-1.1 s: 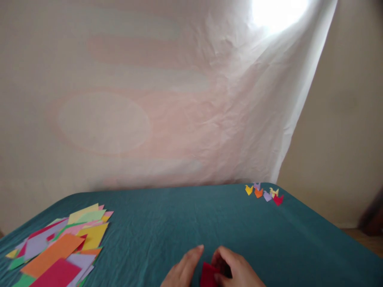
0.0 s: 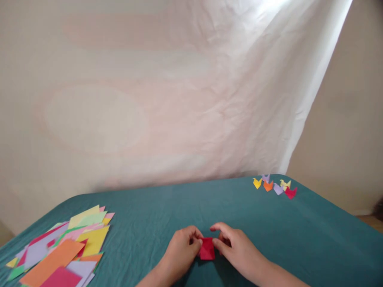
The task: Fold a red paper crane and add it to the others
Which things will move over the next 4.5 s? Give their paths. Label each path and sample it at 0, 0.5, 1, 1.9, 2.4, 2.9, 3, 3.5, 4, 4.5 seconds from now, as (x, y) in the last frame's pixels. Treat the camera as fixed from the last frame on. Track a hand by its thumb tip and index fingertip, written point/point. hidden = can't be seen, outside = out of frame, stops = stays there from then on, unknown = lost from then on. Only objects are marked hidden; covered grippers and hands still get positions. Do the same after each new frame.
folded red origami paper: (207, 249) (207, 249) (208, 246) (220, 270) (221, 270) stops
left hand: (198, 243)/(203, 242) (204, 263)/(206, 259) (203, 249)/(204, 256) outside/(224, 284) outside outside/(229, 284) outside/(228, 283) outside/(228, 279) outside/(225, 278) outside/(224, 276)
right hand: (216, 242)/(211, 235) (221, 255)/(214, 252) (219, 252)/(214, 252) (229, 275)/(229, 281) (229, 270)/(229, 277) (232, 269)/(232, 275) (232, 268)/(233, 274) (239, 279)/(227, 279) (241, 281)/(228, 276) (241, 280)/(228, 275)

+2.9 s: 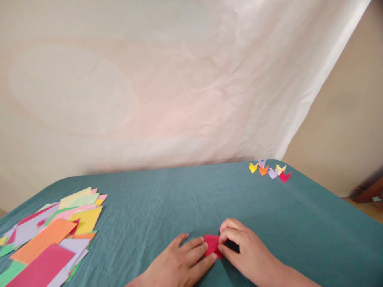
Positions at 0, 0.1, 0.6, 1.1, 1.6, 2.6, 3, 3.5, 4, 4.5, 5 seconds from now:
left hand: (200, 273)/(219, 259) (200, 273)/(219, 259) (200, 268)/(218, 255) (202, 266)/(216, 254) (194, 266)/(215, 252) (205, 248)/(206, 255) (205, 247)/(206, 254) (205, 250)/(210, 254) (207, 265)/(220, 259) (208, 266)/(219, 260) (206, 270)/(219, 259)
right hand: (223, 245)/(223, 251) (223, 245)/(223, 251) (229, 255)/(218, 254) (231, 256)/(219, 252) (231, 256)/(218, 251) (225, 243)/(223, 251) (224, 242)/(224, 249) (224, 243)/(225, 249) (230, 249)/(223, 255) (230, 254)/(221, 255) (228, 257)/(217, 253)

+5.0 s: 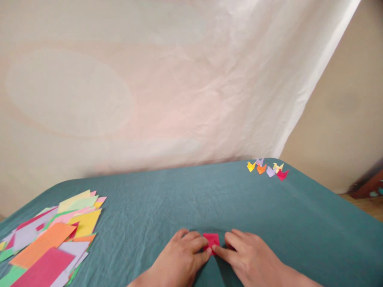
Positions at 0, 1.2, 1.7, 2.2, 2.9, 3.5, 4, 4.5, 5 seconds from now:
folded red origami paper: (211, 243) (211, 245) (211, 246) (210, 245) (209, 250) stops
left hand: (205, 268)/(217, 257) (199, 266)/(214, 267) (190, 266)/(211, 265) (184, 267)/(209, 263) (197, 258)/(218, 246) (208, 267)/(212, 254) (206, 257)/(205, 266) (203, 254)/(204, 260) (201, 247)/(203, 256)
right hand: (226, 255)/(215, 252) (227, 252)/(213, 249) (225, 251)/(215, 250) (223, 260)/(210, 252) (223, 256)/(215, 256) (219, 260)/(213, 260) (215, 259)/(214, 260) (217, 253)/(217, 258) (218, 252)/(218, 256)

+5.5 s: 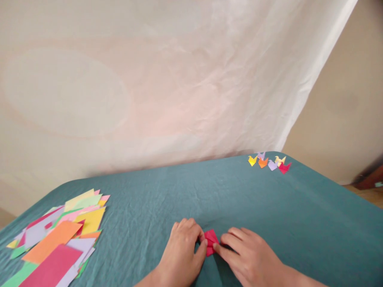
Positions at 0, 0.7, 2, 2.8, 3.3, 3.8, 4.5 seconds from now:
left hand: (204, 240)/(205, 248) (204, 239)/(204, 247) (201, 241)/(203, 244) (204, 239)/(208, 242) (206, 241)/(211, 242) (207, 244)/(211, 247) (207, 246)/(209, 246)
right hand: (226, 255)/(217, 252) (227, 255)/(218, 254) (224, 257)/(211, 247) (222, 258)/(213, 247) (223, 259)/(212, 247) (222, 262)/(211, 249) (226, 260)/(219, 258)

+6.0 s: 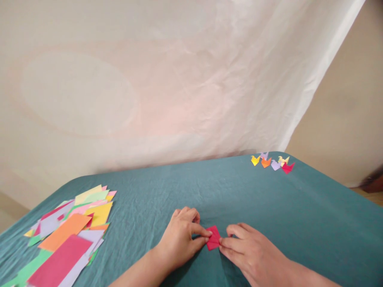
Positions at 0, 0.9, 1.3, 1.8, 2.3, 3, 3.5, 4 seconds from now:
folded red origami paper: (213, 238) (213, 239) (209, 238) (205, 239) (206, 239) (205, 235) (217, 244) (216, 241)
left hand: (208, 239)/(212, 236) (207, 242)/(212, 236) (203, 232)/(209, 235) (203, 233)/(205, 237) (202, 236)/(203, 234) (203, 242)/(205, 234) (215, 239)/(216, 243) (221, 251)/(219, 252)
right hand: (227, 255)/(219, 252) (234, 246)/(221, 254) (230, 242)/(216, 243) (223, 252)/(207, 242) (228, 246)/(212, 247) (225, 242)/(216, 238) (222, 243)/(228, 253) (224, 242)/(231, 253)

